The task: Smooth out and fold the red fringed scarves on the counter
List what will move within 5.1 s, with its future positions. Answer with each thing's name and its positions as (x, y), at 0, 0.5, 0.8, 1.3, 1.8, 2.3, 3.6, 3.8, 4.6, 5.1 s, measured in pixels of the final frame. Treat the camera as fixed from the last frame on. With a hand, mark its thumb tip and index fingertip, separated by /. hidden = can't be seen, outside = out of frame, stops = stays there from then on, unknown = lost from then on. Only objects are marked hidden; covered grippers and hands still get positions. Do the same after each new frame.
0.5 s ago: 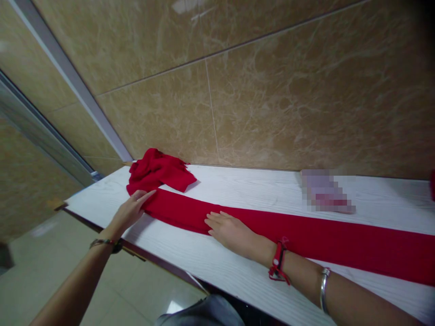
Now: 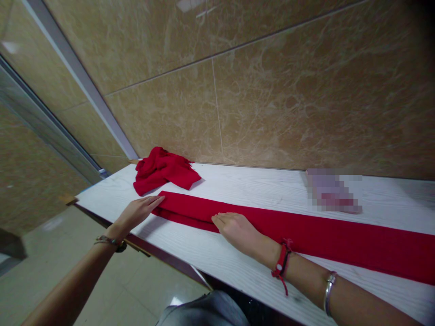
left hand: (152, 205)/(165, 199) (152, 213)/(160, 205) (164, 205)/(171, 200) (170, 213)/(175, 206) (167, 208)/(179, 204) (169, 207)/(180, 204) (146, 213)/(160, 203) (145, 213)/(159, 202) (157, 203)/(170, 193) (151, 211)/(166, 202)
right hand: (220, 226)/(212, 222) (221, 229)/(211, 225) (223, 219)/(213, 220) (221, 229)/(216, 227) (222, 228)/(215, 224) (220, 223)/(213, 220) (228, 228)/(218, 224) (230, 225)/(216, 220) (233, 225)/(216, 221) (235, 231)/(217, 228)

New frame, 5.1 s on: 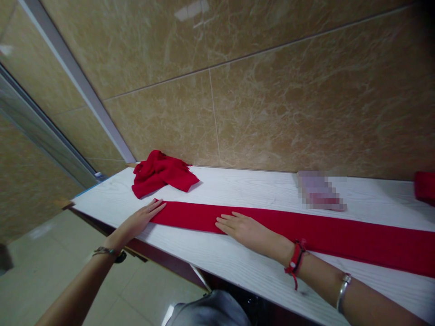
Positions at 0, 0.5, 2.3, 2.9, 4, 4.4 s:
left hand: (150, 213)/(165, 204) (158, 222)/(175, 205) (155, 202)/(155, 198) (157, 203)/(157, 195) (149, 200)/(154, 195) (142, 210)/(149, 202)
right hand: (232, 230)/(215, 227) (227, 240)/(216, 223) (190, 224)/(193, 207) stops

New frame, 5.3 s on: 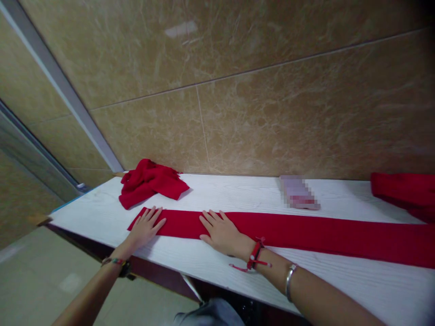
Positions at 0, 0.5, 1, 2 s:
left hand: (162, 223)/(168, 215) (190, 222)/(194, 214) unknown
right hand: (201, 236)/(201, 218) (224, 232)/(224, 213) (332, 234)/(324, 214) outside

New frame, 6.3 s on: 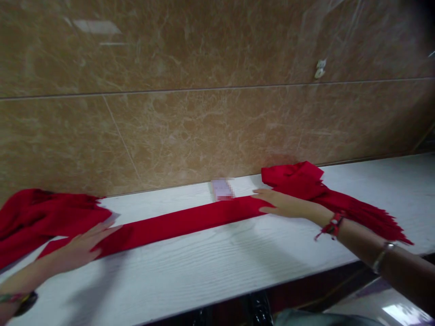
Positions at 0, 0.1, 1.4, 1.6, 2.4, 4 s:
red fringed scarf: (207, 216) (207, 216) (207, 216) (223, 210) (198, 216) (205, 215)
right hand: (260, 209)/(251, 197) (240, 215)/(230, 201) (300, 187)/(293, 174) (303, 182)/(292, 173) (261, 228)/(261, 225) (255, 196)/(252, 192)

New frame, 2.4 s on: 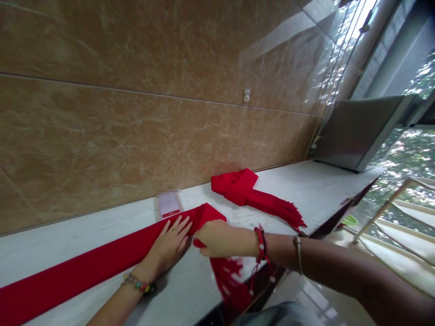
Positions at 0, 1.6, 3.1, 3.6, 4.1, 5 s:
red fringed scarf: (146, 243) (154, 240) (147, 228) stops
left hand: (187, 239)/(193, 225) (59, 263)/(50, 270) (169, 247)/(173, 247) (172, 253)/(177, 250) (151, 264)/(154, 257) (176, 238)/(183, 231)
right hand: (203, 249)/(204, 245) (204, 210)/(202, 205) (201, 204)/(200, 197) unknown

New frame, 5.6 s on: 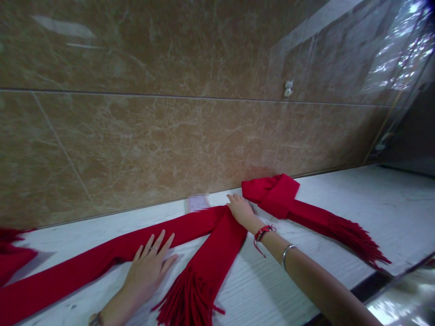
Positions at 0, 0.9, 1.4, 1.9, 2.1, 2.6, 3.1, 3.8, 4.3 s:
red fringed scarf: (184, 227) (184, 227) (171, 236) (179, 233) (181, 233) (193, 241) (180, 239) (189, 237) (190, 231)
right hand: (229, 204)/(228, 198) (191, 299)/(175, 271) (193, 295)/(181, 276) (195, 295)/(183, 281) (195, 294)/(184, 280) (209, 260)/(202, 257) (189, 271)/(187, 270) (215, 214)/(217, 204) (219, 208)/(216, 197)

